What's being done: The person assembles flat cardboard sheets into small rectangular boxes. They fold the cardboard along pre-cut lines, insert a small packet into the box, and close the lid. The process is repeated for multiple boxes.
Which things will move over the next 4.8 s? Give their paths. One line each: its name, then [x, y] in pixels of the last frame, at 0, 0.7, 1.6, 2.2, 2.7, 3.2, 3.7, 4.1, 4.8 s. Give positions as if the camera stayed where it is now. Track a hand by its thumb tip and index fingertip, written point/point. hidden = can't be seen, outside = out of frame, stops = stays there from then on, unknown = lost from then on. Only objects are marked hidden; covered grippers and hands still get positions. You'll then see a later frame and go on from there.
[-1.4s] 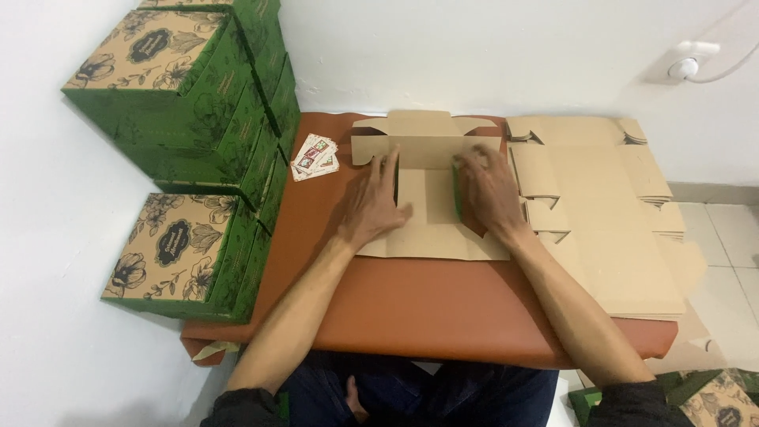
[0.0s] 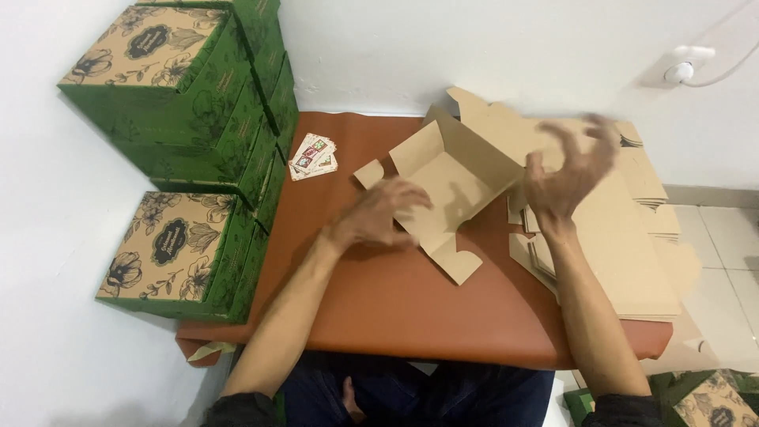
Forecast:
green and brown cardboard box: [448, 187] [434, 172] [433, 168] [432, 171] [432, 169] [431, 170] [429, 170] [425, 168] [435, 187]
left hand: [416, 242]/[431, 208] [420, 210]/[428, 201] [419, 204]/[426, 189] [427, 201]/[424, 196] [428, 205]/[425, 195] [429, 206]/[425, 196] [428, 205]/[424, 198] [435, 198]/[446, 191] [380, 207]/[410, 195]
right hand: [540, 153]/[543, 125] [470, 195]/[464, 191] [451, 202]/[442, 200] [518, 198]/[478, 183] [467, 196]/[469, 191] [457, 200]/[459, 193] [451, 205]/[458, 194] [450, 194]/[454, 199] [493, 176]/[486, 168]

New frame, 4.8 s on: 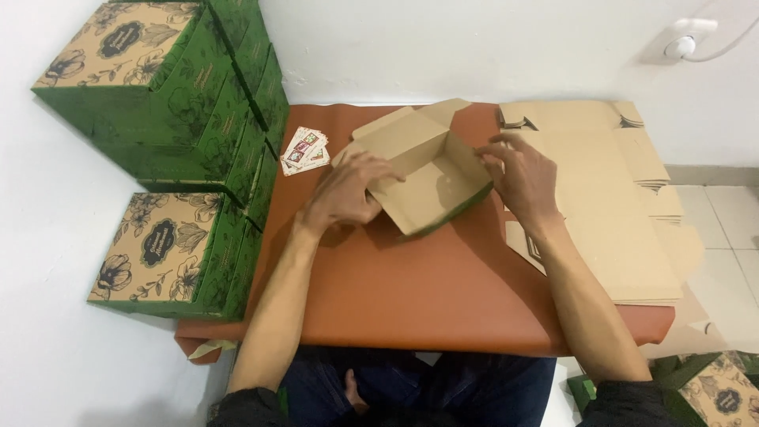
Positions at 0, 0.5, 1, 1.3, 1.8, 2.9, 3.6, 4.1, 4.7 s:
green and brown cardboard box: [427, 176] [425, 168] [423, 157] stops
left hand: [370, 199]/[401, 185] [402, 196]/[402, 189] [410, 191]/[418, 162] [409, 193]/[415, 153] [387, 167]/[409, 151] [394, 176]/[390, 172] [399, 182]/[400, 174] [401, 179]/[399, 173] [394, 195]/[403, 190]
right hand: [487, 162]/[479, 154] [489, 166]/[459, 156] [449, 187]/[456, 183] [448, 183]/[461, 177] [432, 198]/[443, 185] [434, 192]/[438, 175] [431, 195]/[437, 180] [430, 190]/[435, 187] [424, 191]/[420, 176]

